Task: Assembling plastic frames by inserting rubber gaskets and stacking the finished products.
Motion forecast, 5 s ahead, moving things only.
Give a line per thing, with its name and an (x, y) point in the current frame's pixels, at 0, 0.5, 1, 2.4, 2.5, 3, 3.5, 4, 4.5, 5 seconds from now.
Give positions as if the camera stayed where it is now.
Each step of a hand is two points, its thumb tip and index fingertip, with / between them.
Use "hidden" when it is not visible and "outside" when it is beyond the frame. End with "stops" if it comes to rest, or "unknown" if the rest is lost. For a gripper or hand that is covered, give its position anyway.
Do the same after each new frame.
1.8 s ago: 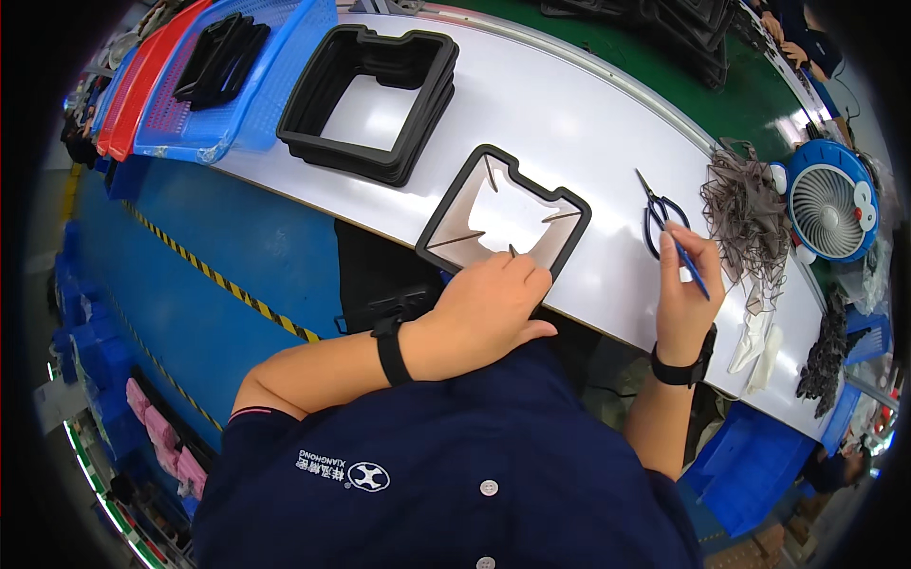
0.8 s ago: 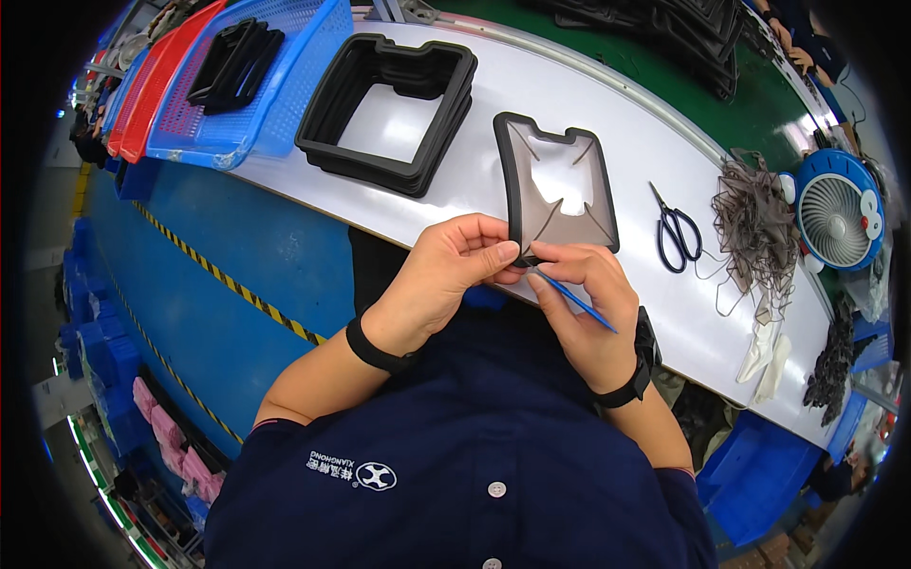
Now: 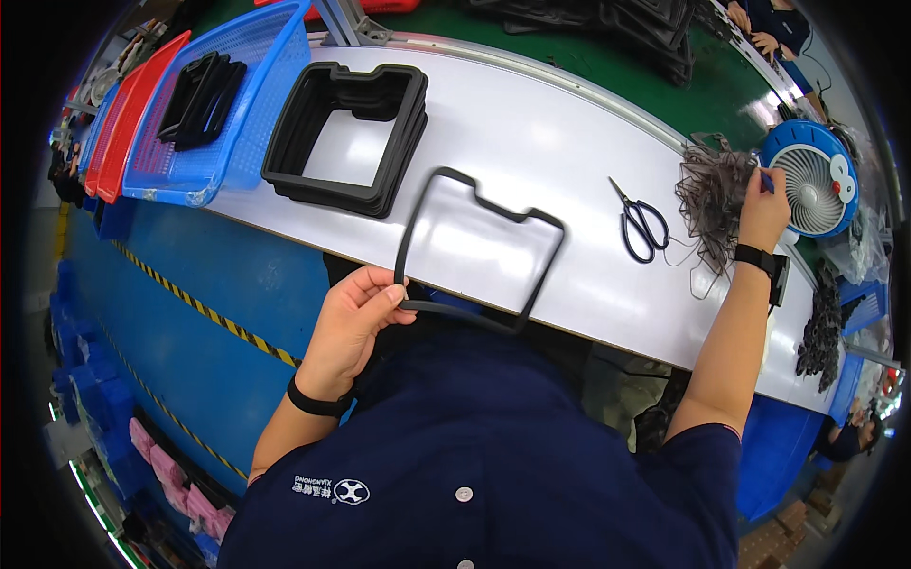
black rubber gasket frame: (478, 250) (552, 236) (572, 247) hidden hidden hidden hidden hidden hidden hidden
blue trimming knife: (766, 182) (727, 259) (642, 285) (545, 200) stops
stack of black gasket frames: (346, 138) (346, 138) (346, 138) (359, 133) (360, 131) (348, 121) (346, 183) (388, 192) (407, 174) (404, 186)
left hand: (397, 284)/(402, 281) (522, 351)/(527, 322) (522, 279)/(520, 237) (450, 161)/(403, 160) (453, 155)/(405, 166) (427, 99)/(432, 127) (262, 126)/(389, 92) (310, 119)/(435, 103) (306, 104)/(421, 84) (301, 107)/(433, 92)
right hand: (756, 169)/(760, 171) (717, 221)/(708, 200) (622, 275)/(643, 273) (506, 194)/(501, 138) (454, 197)/(456, 144) (405, 194)/(425, 111) (449, 183)/(419, 56) (417, 381)/(369, 261) (482, 257)/(436, 145) (490, 309)/(481, 280)

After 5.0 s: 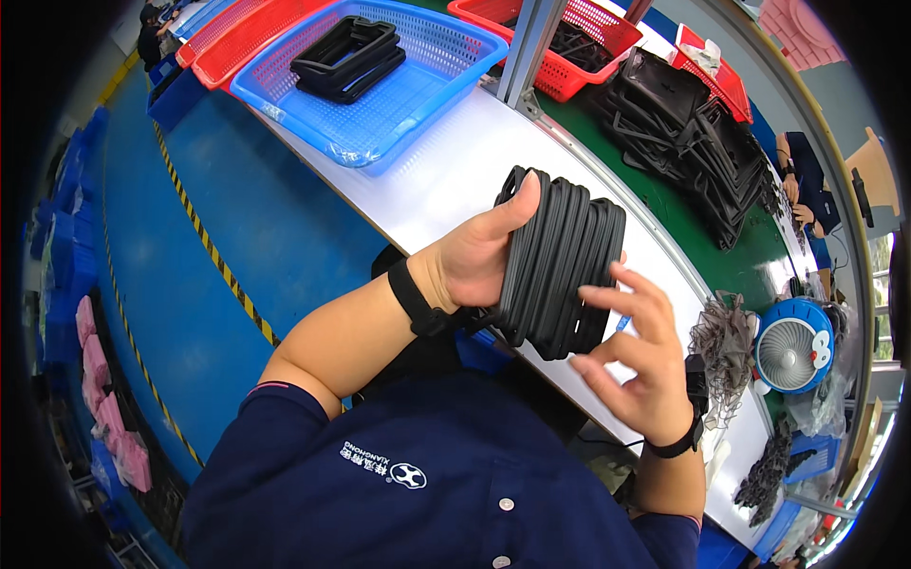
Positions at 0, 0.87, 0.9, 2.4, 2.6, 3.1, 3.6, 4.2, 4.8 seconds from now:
stack of black gasket frames: (558, 265) (551, 262) (552, 261) (560, 237) (555, 238) (550, 230) (551, 261) (562, 246) (549, 232)
left hand: (529, 166)/(609, 214) (526, 181)/(595, 211) (529, 180)/(598, 210) (545, 170)/(600, 198) (526, 246)/(570, 250) (526, 323)/(546, 295) (541, 139)/(614, 191) (539, 123)/(622, 189) (535, 129)/(595, 178)
right hand: (575, 373)/(585, 351) (563, 356)/(588, 273) (562, 357)/(587, 286) (543, 318)/(587, 237) (548, 304)/(589, 235) (547, 295)/(584, 226) (551, 305)/(574, 176) (569, 348)/(575, 298) (570, 305)/(600, 243)

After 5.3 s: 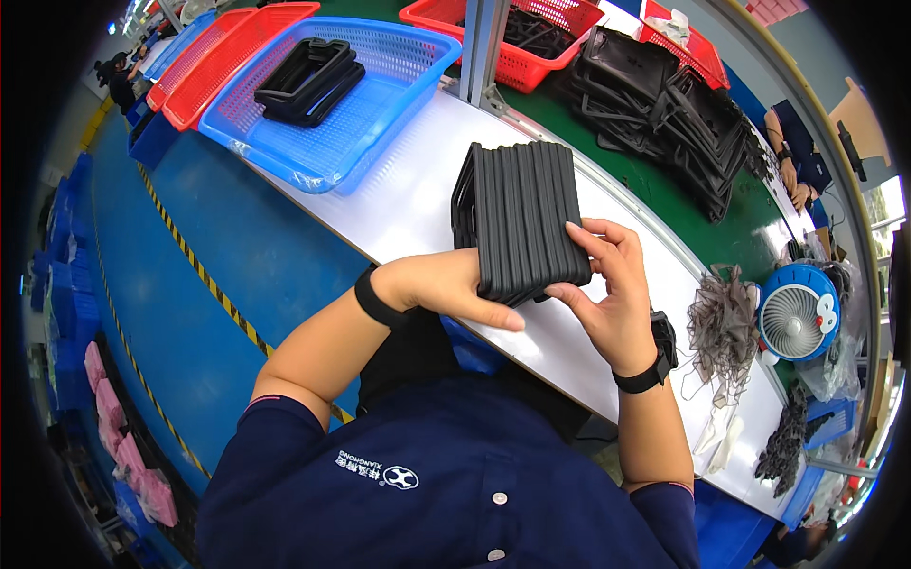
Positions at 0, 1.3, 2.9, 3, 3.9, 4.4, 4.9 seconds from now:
stack of black gasket frames: (522, 222) (528, 227) (521, 228) (521, 228) (532, 232) (531, 241) (532, 242)
left hand: (506, 340)/(541, 285) (513, 315)/(523, 307) (518, 333)/(540, 321) (518, 333)/(539, 321) (523, 331)/(546, 315) (537, 335)/(564, 321) (538, 324)/(555, 319)
right hand: (549, 292)/(570, 228) (544, 297)/(561, 289) (529, 313)/(546, 282) (530, 313)/(546, 283) (573, 287)/(598, 233) (561, 282)/(586, 218) (558, 290)/(582, 217)

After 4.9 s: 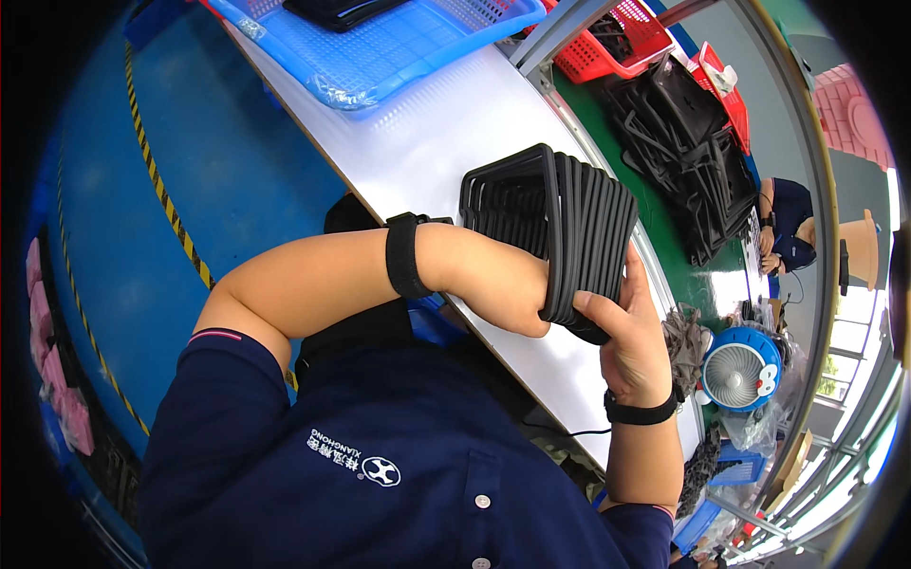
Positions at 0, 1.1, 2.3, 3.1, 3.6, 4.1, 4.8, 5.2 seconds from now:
stack of black gasket frames: (555, 239) (555, 244) (586, 238) (571, 264) (564, 247) (565, 231) (578, 235) (573, 270)
left hand: (539, 324)/(551, 321) (537, 331)/(540, 331) (613, 165)/(659, 229) (563, 110)/(646, 208) (552, 107)/(627, 190) (552, 136)/(583, 176) (585, 246)/(614, 235) (578, 142)/(642, 221)
right hand: (578, 300)/(607, 230) (586, 328)/(604, 231) (645, 338)/(721, 212) (545, 402)/(564, 400) (589, 316)/(643, 278) (549, 306)/(621, 248) (604, 266)/(654, 204) (587, 326)/(607, 303)

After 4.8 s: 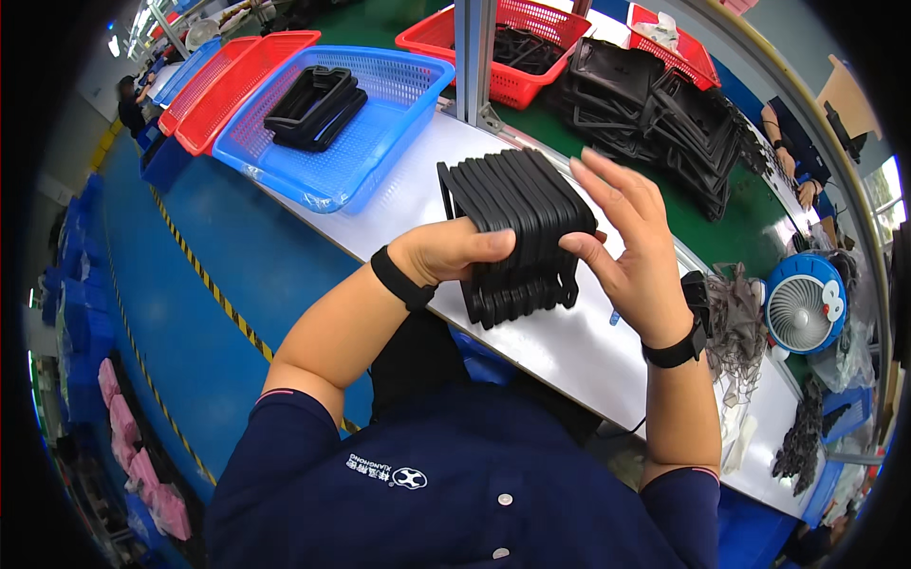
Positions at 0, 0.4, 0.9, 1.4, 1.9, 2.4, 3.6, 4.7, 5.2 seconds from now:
stack of black gasket frames: (517, 233) (525, 263) (526, 270) (524, 261) (510, 247) (516, 274) (530, 240) (521, 241) (523, 247)
left hand: (502, 237)/(566, 222) (469, 165)/(582, 197) (493, 204)/(601, 223) (436, 172)/(565, 184) (408, 158)/(533, 158) (423, 181)/(544, 198) (439, 159)/(532, 157) (442, 259)/(420, 182) (473, 277)/(486, 172)
right hand: (560, 250)/(569, 177) (567, 309)/(571, 281) (575, 254)/(578, 245) (629, 255)/(628, 230) (589, 295)/(586, 263) (549, 261)/(541, 249) (487, 326)/(615, 249) (523, 294)/(614, 241) (526, 297)/(610, 242)

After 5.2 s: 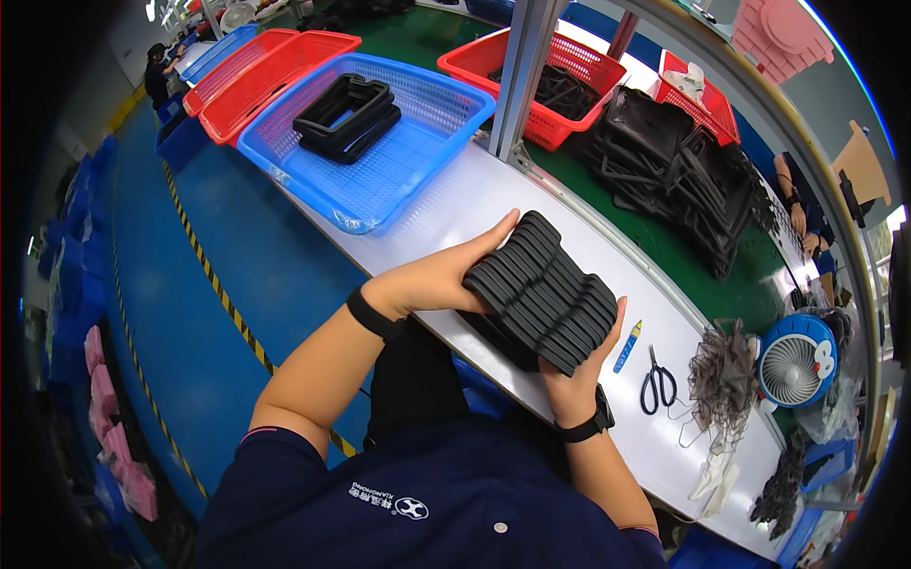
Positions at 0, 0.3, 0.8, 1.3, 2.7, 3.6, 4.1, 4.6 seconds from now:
stack of black gasket frames: (541, 293) (534, 293) (534, 292) (533, 291) (545, 298) (556, 293) (548, 327) (514, 346)
left hand: (491, 318)/(513, 215) (482, 248)/(498, 200) (525, 215)/(526, 221) (519, 201)/(518, 209) (477, 356)/(500, 225) (527, 284)/(530, 252) (485, 319)/(495, 241) (466, 237)/(507, 271)
right hand: (537, 340)/(624, 296) (534, 337)/(621, 296) (529, 337)/(614, 298) (528, 336)/(614, 297) (554, 325)/(631, 285) (588, 301)/(613, 263) (596, 337)/(588, 312) (608, 319)/(575, 321)

